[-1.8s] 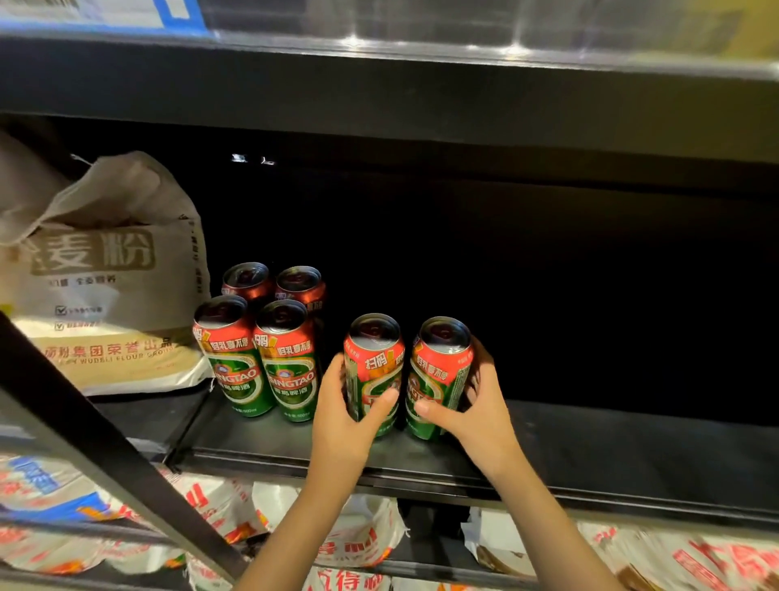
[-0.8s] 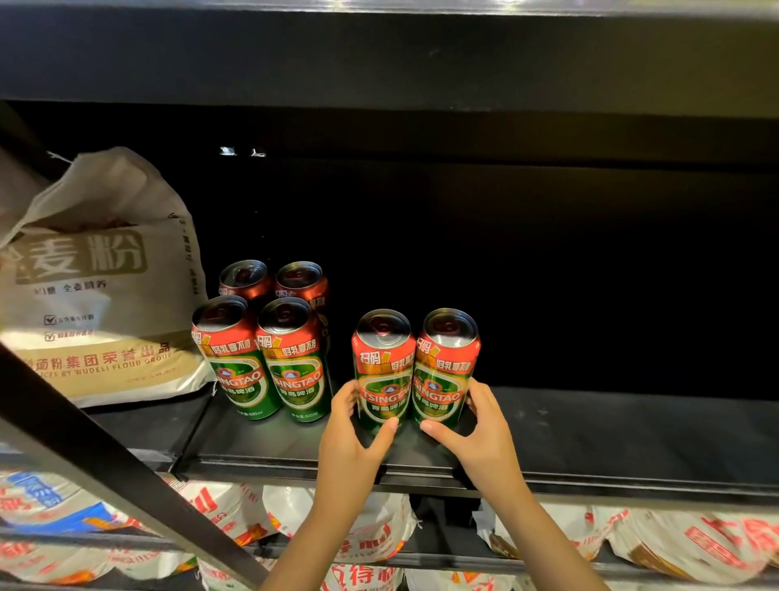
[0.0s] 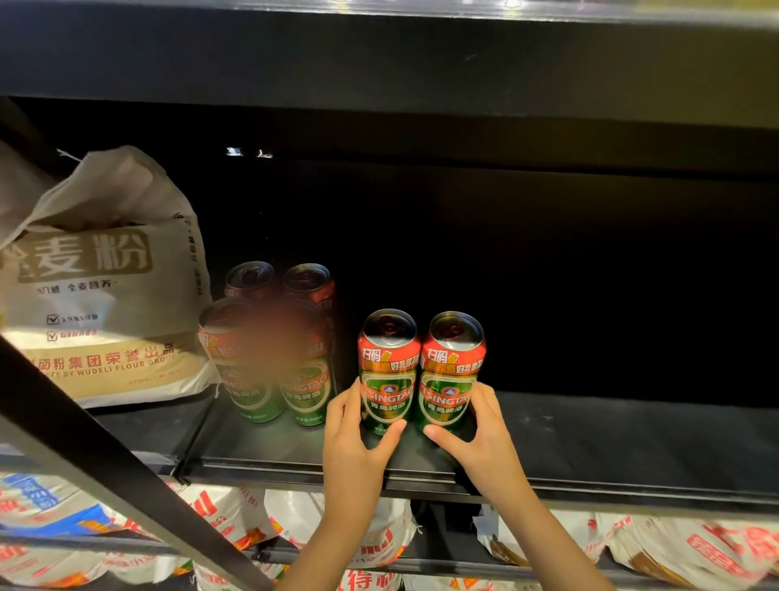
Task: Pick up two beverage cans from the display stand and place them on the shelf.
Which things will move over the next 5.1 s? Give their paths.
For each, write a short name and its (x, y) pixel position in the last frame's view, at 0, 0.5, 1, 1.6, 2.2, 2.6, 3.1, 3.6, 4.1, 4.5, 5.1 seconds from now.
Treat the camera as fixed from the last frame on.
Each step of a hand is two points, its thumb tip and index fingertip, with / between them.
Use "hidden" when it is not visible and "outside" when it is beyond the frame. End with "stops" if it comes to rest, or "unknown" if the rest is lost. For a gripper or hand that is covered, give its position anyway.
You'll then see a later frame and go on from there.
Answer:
tall green and red Tsingtao can: (388, 368) (383, 358) (375, 334) (369, 323) (368, 324) (368, 324) hidden hidden hidden hidden hidden
tall green and red Tsingtao can: (450, 368) (443, 354) (430, 335) (423, 324) (421, 326) (421, 326) hidden hidden hidden hidden hidden
left hand: (402, 420)/(367, 378) (400, 410)/(358, 379) (391, 380)/(343, 364) (384, 371)/(358, 372) (398, 394)/(348, 367) (506, 482)/(508, 443) outside unknown
right hand: (424, 428)/(444, 382) (418, 413)/(441, 379) (409, 393)/(430, 358) (403, 379)/(428, 346) (418, 388)/(445, 348) (581, 557)/(581, 532) unknown

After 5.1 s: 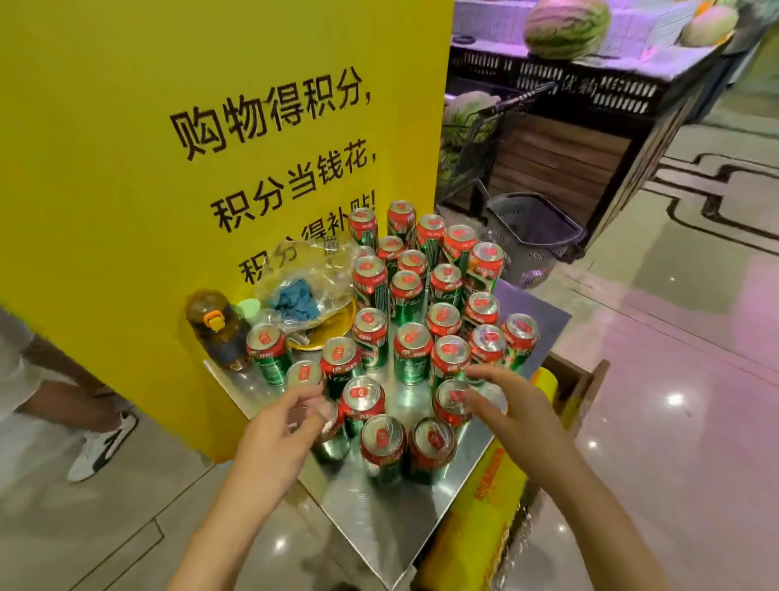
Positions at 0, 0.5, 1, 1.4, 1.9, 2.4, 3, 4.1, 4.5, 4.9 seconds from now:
tall green and red Tsingtao can: (371, 284) (371, 284) (370, 281) (370, 279) (368, 227) (364, 241) outside hidden hidden hidden
tall green and red Tsingtao can: (483, 271) (483, 271) (482, 269) (482, 269) (508, 224) (479, 239) (318, 454) hidden hidden hidden
left hand: (327, 405)/(331, 388) (360, 299)/(358, 287) (387, 292)/(364, 262) (388, 287)/(366, 262) (388, 238)/(367, 206) (393, 236)/(360, 207) outside/(90, 583) unknown
right hand: (462, 390)/(457, 367) (471, 299)/(474, 285) (464, 274)/(499, 254) (465, 275)/(489, 253) (490, 228)/(518, 202) (462, 237)/(477, 206) (281, 511)/(279, 399) unknown

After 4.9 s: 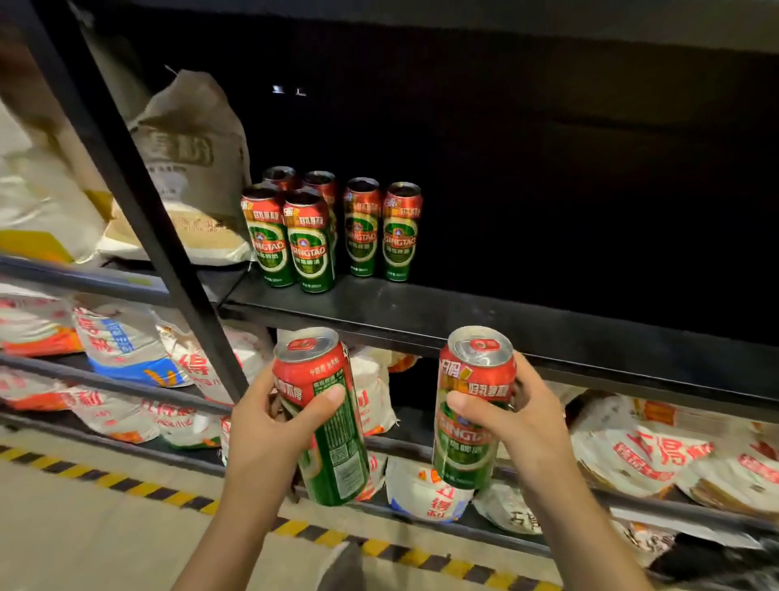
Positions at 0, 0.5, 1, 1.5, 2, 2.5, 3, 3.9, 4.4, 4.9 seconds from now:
tall green and red Tsingtao can: (321, 414) (325, 262) (332, 229) (338, 234) (343, 245) (339, 245) (343, 242) (342, 236) stops
tall green and red Tsingtao can: (472, 407) (397, 260) (379, 232) (385, 237) (390, 247) (388, 251) (386, 248) (386, 243) (385, 236) (386, 235)
left hand: (348, 399)/(320, 359) (350, 277)/(332, 240) (361, 253)/(348, 215) (363, 277)/(349, 233) (361, 299)/(343, 263) (360, 292)/(337, 270) (357, 293)/(338, 268) (353, 292)/(333, 263) (354, 288)/(336, 266) (356, 284)/(335, 265)
right hand: (446, 402)/(474, 354) (392, 282)/(422, 245) (378, 260)/(401, 229) (370, 283)/(412, 246) (378, 299)/(400, 269) (379, 302)/(401, 274) (379, 302)/(399, 273) (373, 301)/(399, 274) (372, 296)/(402, 272) (374, 290)/(402, 267)

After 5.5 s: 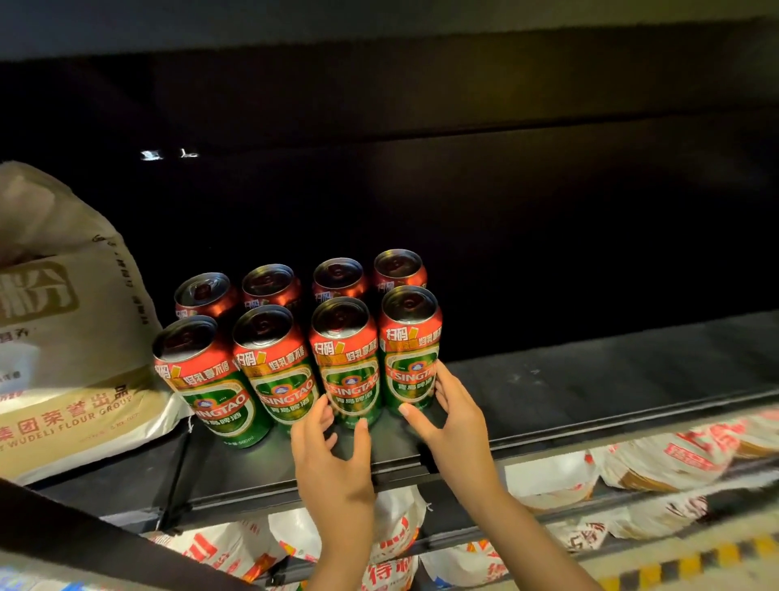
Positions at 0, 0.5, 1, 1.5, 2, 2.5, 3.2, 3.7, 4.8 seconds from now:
left hand: (362, 419)/(326, 392) (597, 579)/(572, 515) unknown
right hand: (400, 408)/(423, 357) outside unknown

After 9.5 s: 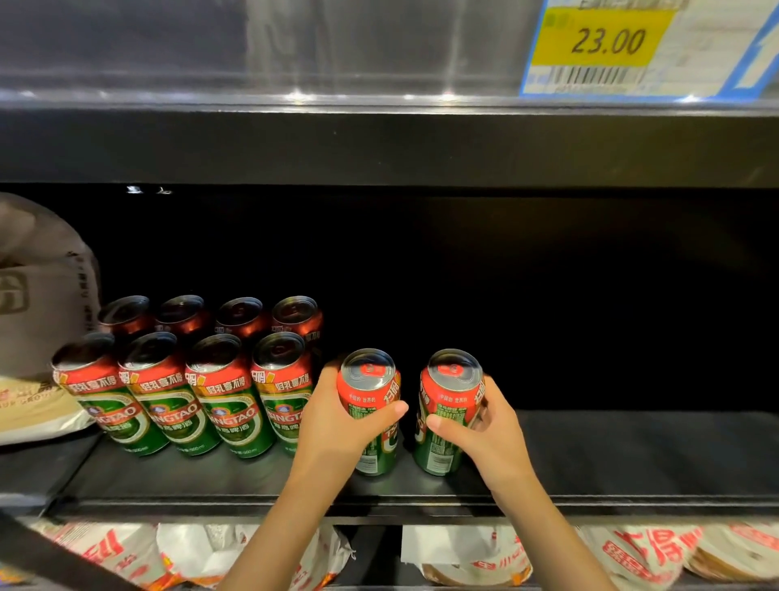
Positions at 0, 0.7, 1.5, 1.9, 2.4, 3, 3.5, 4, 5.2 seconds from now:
tall green and red Tsingtao can: (370, 411) (369, 409) (374, 406) (369, 404) (367, 399) (366, 396) (367, 397) (365, 389) (354, 355)
tall green and red Tsingtao can: (447, 411) (444, 408) (434, 405) (429, 402) (429, 398) (428, 396) (429, 395) (424, 391) (406, 356)
left hand: (404, 409)/(369, 370) (392, 456)/(354, 413) (397, 456)/(354, 409) (386, 453)/(354, 413) (386, 453)/(347, 408) (381, 450)/(342, 409) (388, 452)/(341, 412) (381, 439)/(337, 408) (368, 399)/(335, 391)
right hand: (423, 426)/(446, 379) (413, 453)/(441, 407) (414, 456)/(440, 408) (419, 451)/(436, 408) (412, 456)/(437, 404) (415, 451)/(447, 391) (413, 457)/(439, 405) (408, 451)/(432, 404) (394, 410)/(415, 378)

